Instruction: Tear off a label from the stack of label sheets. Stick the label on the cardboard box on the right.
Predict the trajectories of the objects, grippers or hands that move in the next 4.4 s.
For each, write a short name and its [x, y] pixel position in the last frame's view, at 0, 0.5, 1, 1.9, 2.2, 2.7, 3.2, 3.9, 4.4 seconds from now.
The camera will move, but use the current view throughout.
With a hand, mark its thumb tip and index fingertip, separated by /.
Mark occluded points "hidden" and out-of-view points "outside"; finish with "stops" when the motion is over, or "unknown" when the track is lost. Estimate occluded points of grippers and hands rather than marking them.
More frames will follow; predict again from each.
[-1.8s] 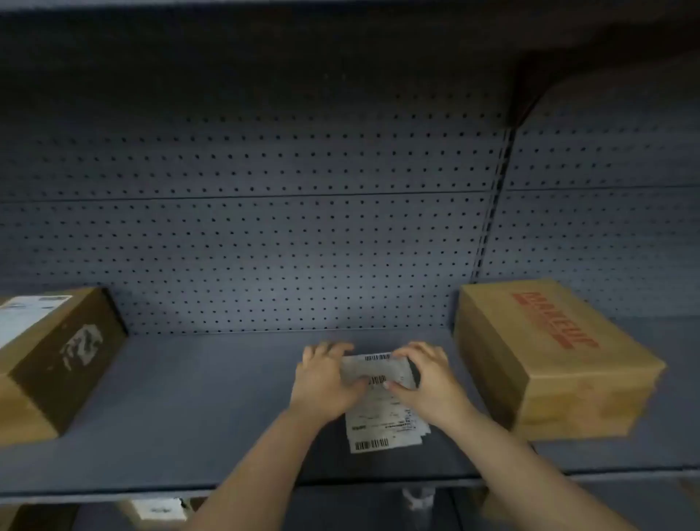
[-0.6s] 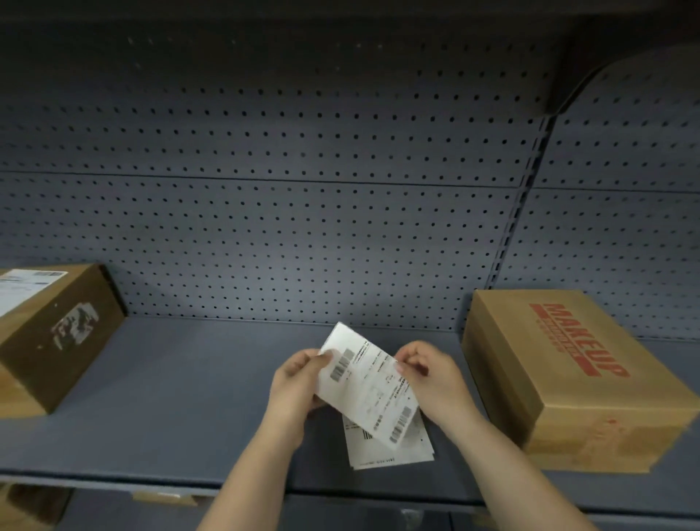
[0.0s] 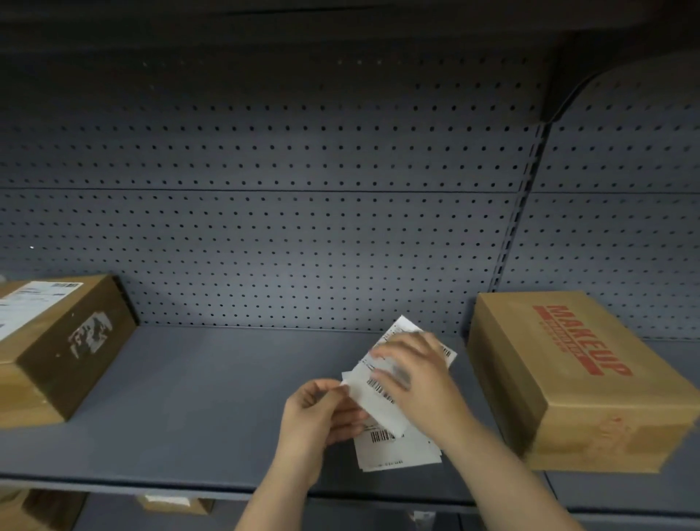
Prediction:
white barcode shipping label: [392, 374] [390, 367] [392, 362] [397, 350] [401, 346] [438, 300] [443, 319] [478, 294] [582, 307]
translucent label backing sheet: hidden hidden hidden [376, 362] [358, 362] [340, 359] [360, 403] [395, 403] [424, 403]
left hand: [344, 389]/[347, 391] [375, 367]/[387, 373] [373, 371]/[380, 373] [352, 368]/[360, 366] [323, 369]/[330, 378] [292, 379]/[283, 390] [349, 397]/[338, 415] [459, 287]/[469, 285] [555, 298]/[559, 307]
right hand: [372, 371]/[369, 350] [386, 373]/[373, 361] [384, 375]/[377, 360] [414, 358]/[410, 354] [433, 325]/[426, 327] [498, 267]/[488, 272] [471, 287]/[463, 291] [520, 274]/[514, 271] [611, 297]/[610, 307]

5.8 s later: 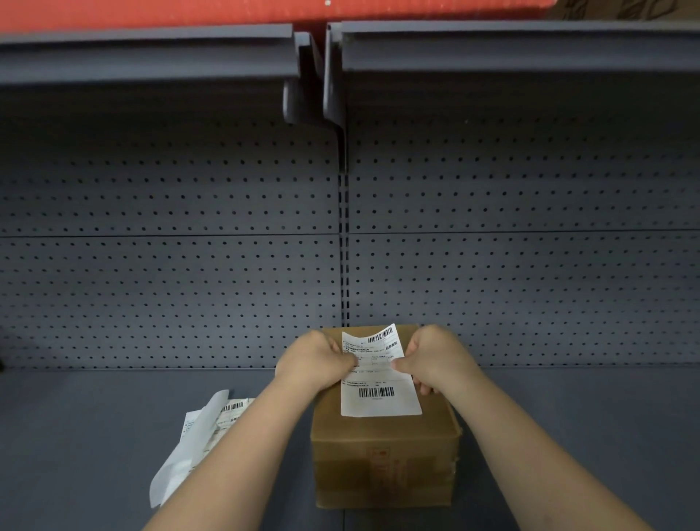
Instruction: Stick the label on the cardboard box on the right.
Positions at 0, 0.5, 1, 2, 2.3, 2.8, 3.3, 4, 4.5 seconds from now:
left hand: [352, 359]/[340, 365] [373, 378]/[389, 370] [328, 376]/[337, 372] [334, 351]/[341, 345] [362, 349]/[373, 336] [341, 349]/[352, 340] [336, 390]/[351, 383] [356, 420]/[369, 416] [322, 414]/[335, 407]
right hand: [396, 362]/[408, 372] [381, 379]/[371, 373] [413, 381]/[403, 370] [404, 349]/[399, 343] [374, 344]/[369, 339] [392, 352]/[382, 340] [406, 396]/[396, 383] [392, 421]/[382, 412] [419, 414]/[414, 404]

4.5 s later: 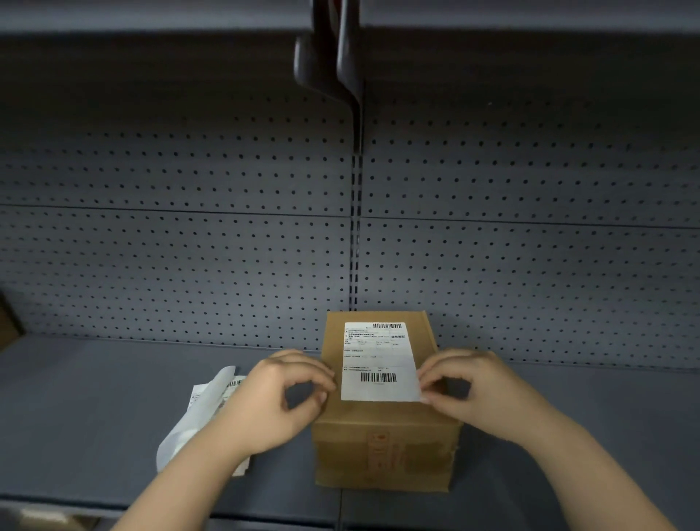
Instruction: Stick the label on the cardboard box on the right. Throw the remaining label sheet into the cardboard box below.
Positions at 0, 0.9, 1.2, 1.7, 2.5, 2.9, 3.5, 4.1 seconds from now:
translucent label backing sheet: [196, 417] [196, 417] [196, 417] [172, 401] [526, 394] outside outside outside
left hand: [325, 394]/[338, 389] [173, 349]/[190, 327] [168, 368]/[186, 346] [165, 367]/[185, 347] [550, 345]/[569, 344] outside outside outside
right hand: [422, 402]/[418, 391] [227, 355]/[221, 337] [212, 376]/[200, 363] [216, 378]/[213, 374] [598, 409]/[604, 398] outside outside outside

